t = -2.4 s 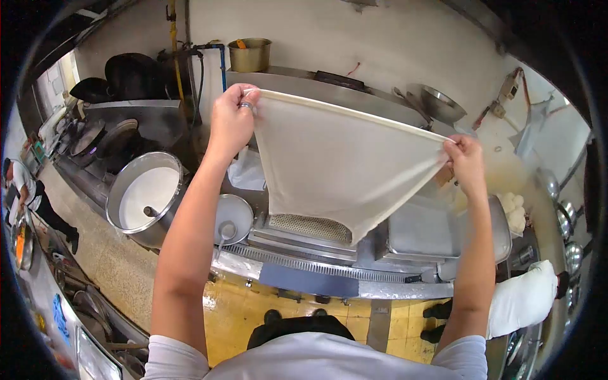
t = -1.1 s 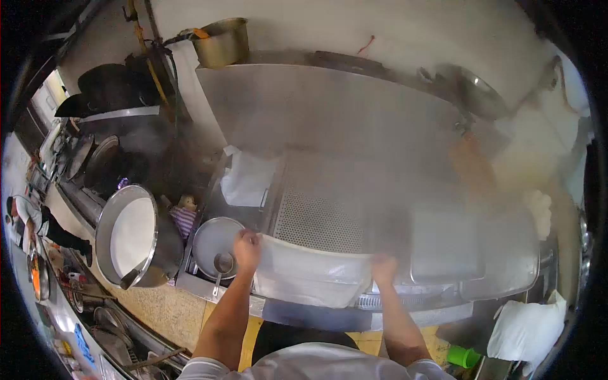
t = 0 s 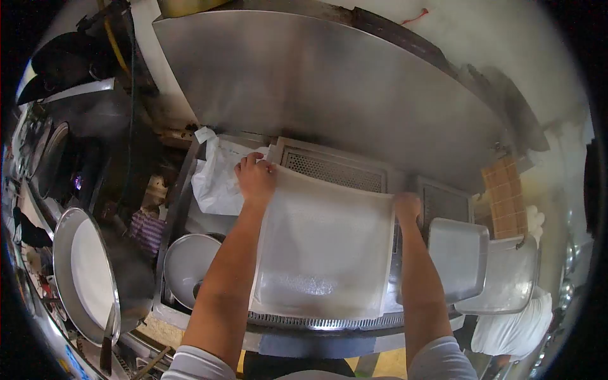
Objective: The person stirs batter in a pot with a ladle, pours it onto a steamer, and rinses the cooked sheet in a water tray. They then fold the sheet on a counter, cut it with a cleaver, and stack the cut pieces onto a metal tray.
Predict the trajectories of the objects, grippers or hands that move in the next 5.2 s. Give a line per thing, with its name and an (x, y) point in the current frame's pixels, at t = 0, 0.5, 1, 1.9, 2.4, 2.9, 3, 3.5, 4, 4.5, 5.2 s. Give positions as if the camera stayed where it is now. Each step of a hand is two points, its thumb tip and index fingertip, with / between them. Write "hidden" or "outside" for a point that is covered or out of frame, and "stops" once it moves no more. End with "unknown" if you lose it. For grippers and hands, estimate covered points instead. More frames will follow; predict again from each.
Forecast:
white steaming cloth: (325, 245) (318, 246) (310, 250) (328, 255) (335, 255) (324, 244) (326, 247) (323, 254) (324, 257) (314, 261) (314, 261)
left hand: (270, 168)/(268, 165) (261, 171)/(258, 162) (267, 185)/(272, 167) (263, 313)/(266, 296) (289, 316)/(290, 302) (287, 342)/(286, 332) (282, 342)/(281, 333) (254, 348)/(254, 338) (269, 362)/(268, 353) (307, 365)/(303, 355) outside
right hand: (400, 197)/(402, 197) (361, 208)/(363, 206) (277, 177)/(274, 172) (338, 312)/(337, 308) (393, 238)/(401, 231) (382, 230)/(399, 209) (379, 267)/(399, 240) (314, 286)/(315, 279) (321, 300)/(324, 300) (341, 342)/(337, 334) outside

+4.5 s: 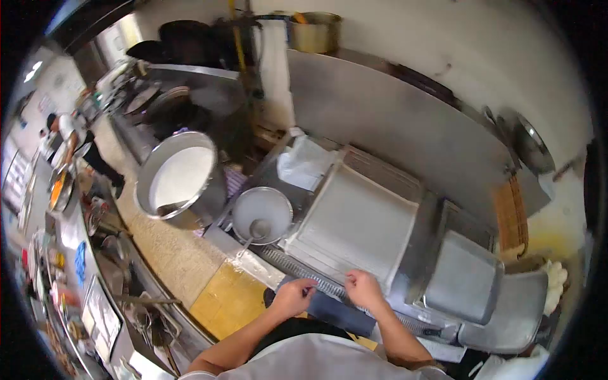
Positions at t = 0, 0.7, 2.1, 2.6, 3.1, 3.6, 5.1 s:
long ladle with wooden handle: (174, 207) (174, 207) (165, 186) (199, 193) (190, 199) (195, 185) (196, 189)
left hand: (314, 291)/(315, 284) (165, 283)/(165, 276) (148, 222)/(147, 212) (149, 217)/(150, 211) stops
right hand: (348, 282)/(347, 277) (165, 286)/(170, 282) (144, 186)/(139, 178) (175, 198)/(184, 197) (172, 209)/(176, 204) (176, 195)/(181, 194) (181, 210)/(185, 200)

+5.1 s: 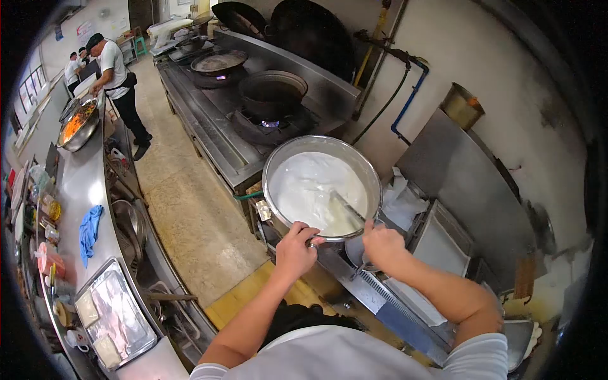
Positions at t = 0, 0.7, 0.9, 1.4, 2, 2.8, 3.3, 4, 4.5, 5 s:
long ladle with wooden handle: (351, 212) (345, 220) (358, 208) (348, 226) (371, 223) (363, 222) (386, 226) (401, 226) (343, 146) (300, 135)
small metal cup scoop: (370, 259) (370, 259) (370, 259) (370, 259) (370, 259) hidden hidden (379, 252) (374, 249) (390, 226)
left hand: (320, 238)/(317, 233) (322, 238)/(318, 233) (322, 240)/(318, 234) (321, 238)/(316, 232) (323, 239)/(318, 234) (326, 240)/(321, 234) (361, 250)/(359, 235) (404, 222)/(411, 225) (346, 147)/(348, 138) (293, 129)/(291, 123)
right hand: (374, 241)/(375, 230) (365, 240)/(369, 236) (382, 237)/(380, 231) (370, 240)/(373, 241) (388, 226)/(398, 229) (388, 248)/(386, 259) (408, 270)/(403, 256) (364, 272)/(367, 270) (362, 261)/(367, 266) (383, 242)/(381, 242)

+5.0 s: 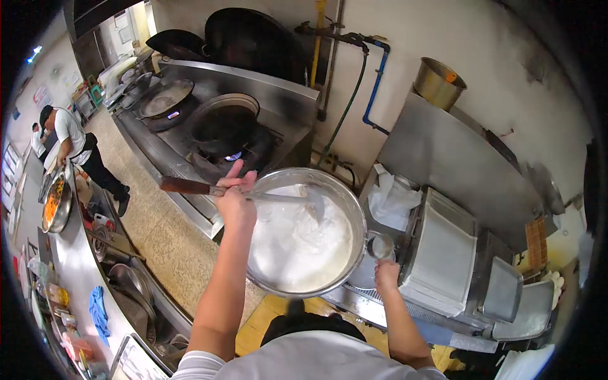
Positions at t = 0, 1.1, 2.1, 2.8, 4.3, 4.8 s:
long ladle with wooden handle: (249, 195) (222, 260) (235, 271) stops
small metal cup scoop: (382, 248) (301, 211) (418, 237) (466, 262) (472, 248) (487, 247)
left hand: (241, 185)/(235, 181) (232, 253)/(228, 253) (373, 299)/(372, 293) (443, 309)/(443, 302) (428, 299)/(427, 294) (442, 280)/(433, 262)
right hand: (379, 262)/(376, 264) (313, 227)/(314, 225) (431, 253)/(426, 258) (462, 275)/(462, 277) (464, 265)/(465, 259) (477, 272)/(479, 260)

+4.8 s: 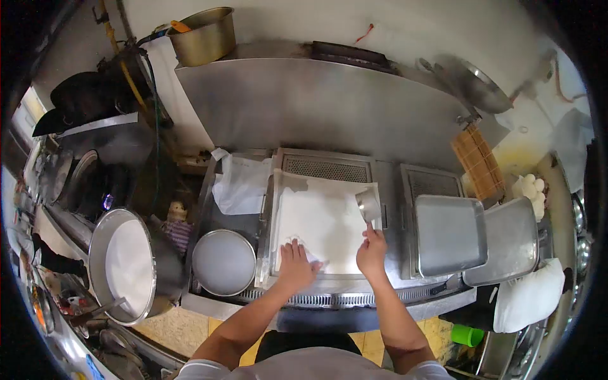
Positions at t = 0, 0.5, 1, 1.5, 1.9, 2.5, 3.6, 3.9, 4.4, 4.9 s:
small metal cup scoop: (368, 206) (374, 225) (378, 225) (375, 234) (330, 237) (223, 261) (217, 269) stops
left hand: (319, 264)/(298, 243) (313, 220)/(295, 199) (322, 250)/(303, 217) (344, 254)/(336, 233) (236, 262)/(233, 254) (219, 310)/(215, 302) outside outside unknown
right hand: (368, 243)/(367, 225) (373, 262)/(373, 243) (378, 260)/(377, 243) (381, 270)/(380, 251) (342, 271)/(334, 256) (236, 277)/(234, 276) outside outside unknown

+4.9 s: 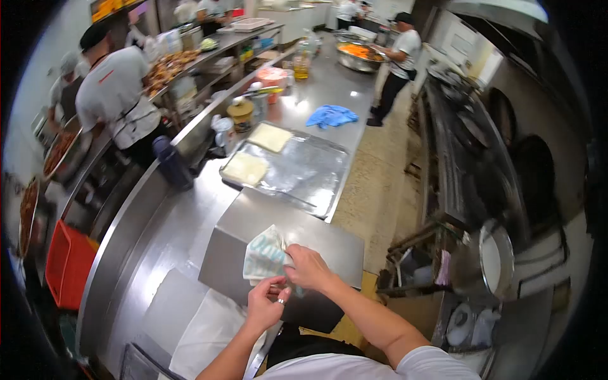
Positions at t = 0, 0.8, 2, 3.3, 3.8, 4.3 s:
steel steamer lid: (283, 261) (453, 377) (465, 377) (455, 379) stops
blue and white rag: (268, 256) (462, 377) outside outside stops
left hand: (287, 291)/(283, 279) outside (480, 354)/(479, 352) (471, 371)/(471, 369) outside outside
right hand: (289, 266)/(288, 254) outside outside outside outside outside

